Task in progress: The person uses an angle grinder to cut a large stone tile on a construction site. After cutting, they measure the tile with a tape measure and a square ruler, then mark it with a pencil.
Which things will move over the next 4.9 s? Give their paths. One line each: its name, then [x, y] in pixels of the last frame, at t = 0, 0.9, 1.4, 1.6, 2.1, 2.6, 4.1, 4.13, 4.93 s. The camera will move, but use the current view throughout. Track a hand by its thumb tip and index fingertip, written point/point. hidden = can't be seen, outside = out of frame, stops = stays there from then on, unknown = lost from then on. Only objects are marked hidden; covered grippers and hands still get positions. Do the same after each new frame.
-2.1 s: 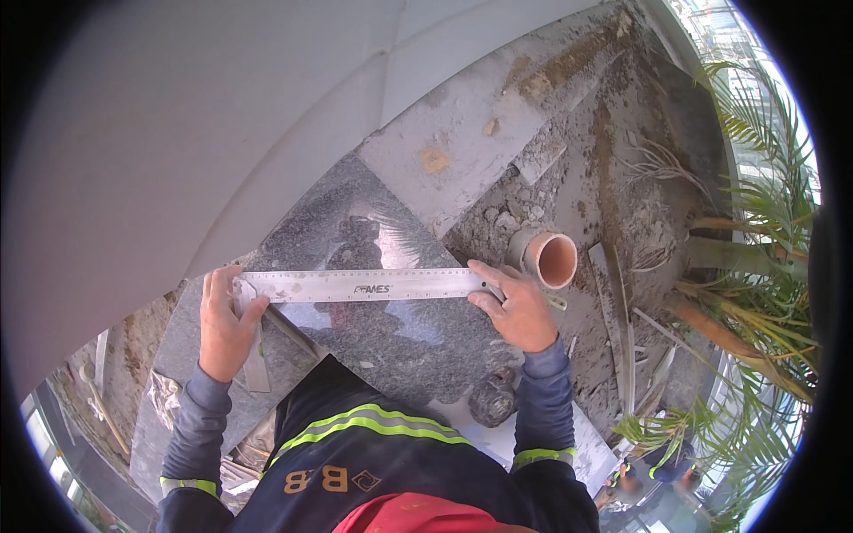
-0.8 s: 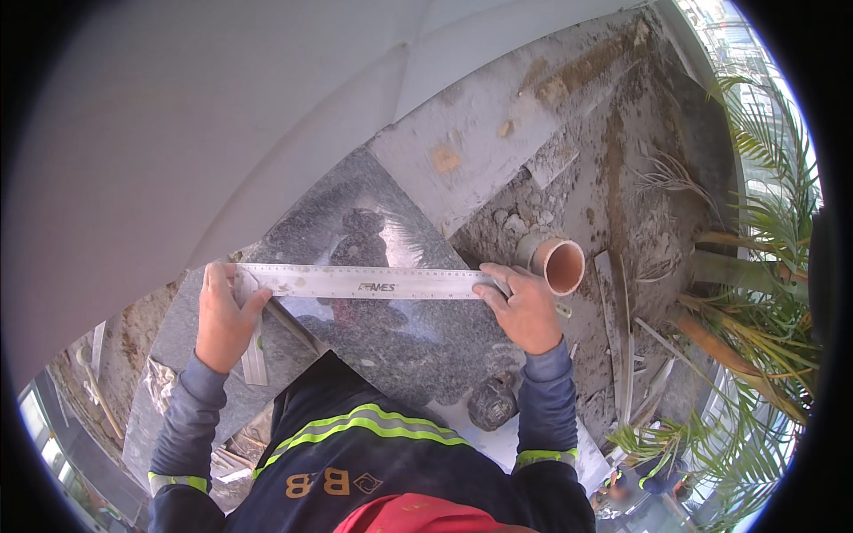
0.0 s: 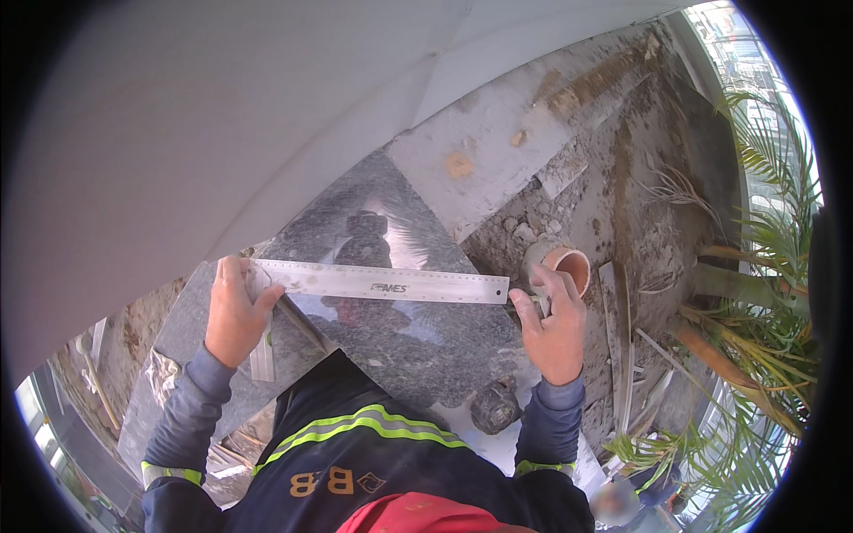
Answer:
metal square ruler: [375, 284] [374, 277] [372, 274] [349, 270] [353, 269] [361, 272] [291, 271] [291, 273] [375, 279]
thin gray marking tool: [536, 298] [514, 288] [475, 279] [427, 266] [412, 266] [428, 267] [360, 248] [358, 251] [587, 284]
right hand: [514, 299]/[535, 270] [476, 290]/[443, 254] [425, 288]/[390, 253] [367, 281]/[341, 247] [376, 283]/[351, 243] [381, 283]/[361, 250] [328, 275]/[292, 255] [324, 277]/[292, 257] [557, 298]/[527, 275]

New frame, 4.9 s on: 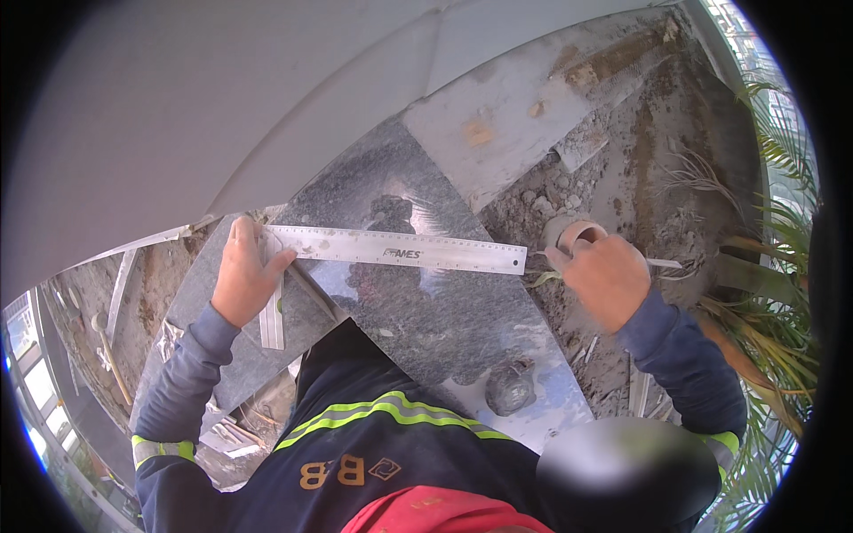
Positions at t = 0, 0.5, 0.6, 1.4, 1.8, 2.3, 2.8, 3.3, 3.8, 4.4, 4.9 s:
metal square ruler: [389, 249] [388, 246] [390, 246] [347, 243] [306, 238] [391, 245] [338, 239] [374, 240] [387, 238] [538, 344] [554, 440]
thin gray marking tool: [606, 259] [574, 214] [562, 220] [380, 209] [365, 210] [617, 240] [368, 197] [457, 214] [646, 215] [607, 410] [601, 381]
left hand: [286, 254]/[258, 236] [287, 253]/[259, 234] [287, 254]/[260, 234] [293, 254]/[261, 232] [295, 255]/[263, 231] [292, 250]/[263, 230] [298, 250]/[266, 229] [292, 251]/[261, 230] [282, 246]/[255, 228] [387, 336]/[389, 301] [487, 461]/[506, 437]
right hand: [575, 272]/[544, 247] [563, 225]/[515, 179] [556, 229]/[509, 184] [361, 227]/[320, 207] [327, 243]/[310, 224] [588, 254]/[551, 224] [338, 222]/[307, 204] [414, 242]/[396, 225] [640, 233]/[619, 162] [656, 403]/[665, 374] [618, 463]/[638, 457]

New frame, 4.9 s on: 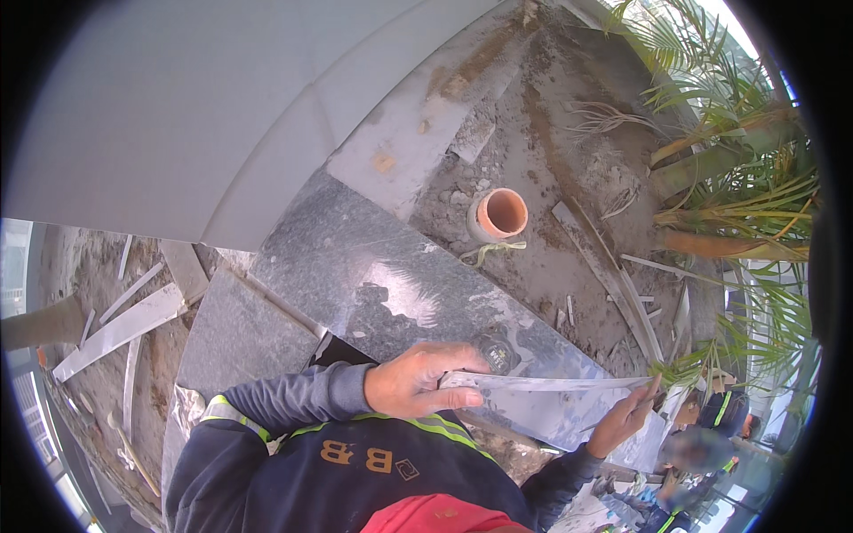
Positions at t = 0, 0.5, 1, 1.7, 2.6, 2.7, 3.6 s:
metal square ruler: [553, 385] [414, 294] [347, 270] stops
thin gray marking tool: [573, 313] [549, 288] [455, 233] stops
left hand: [474, 405]/[486, 379] [313, 300]/[309, 295] [268, 298]/[236, 270] [279, 301]/[242, 279] [296, 299]/[244, 280] stops
right hand: [643, 391]/[663, 377] [519, 309]/[550, 280] [444, 263]/[463, 240] stops

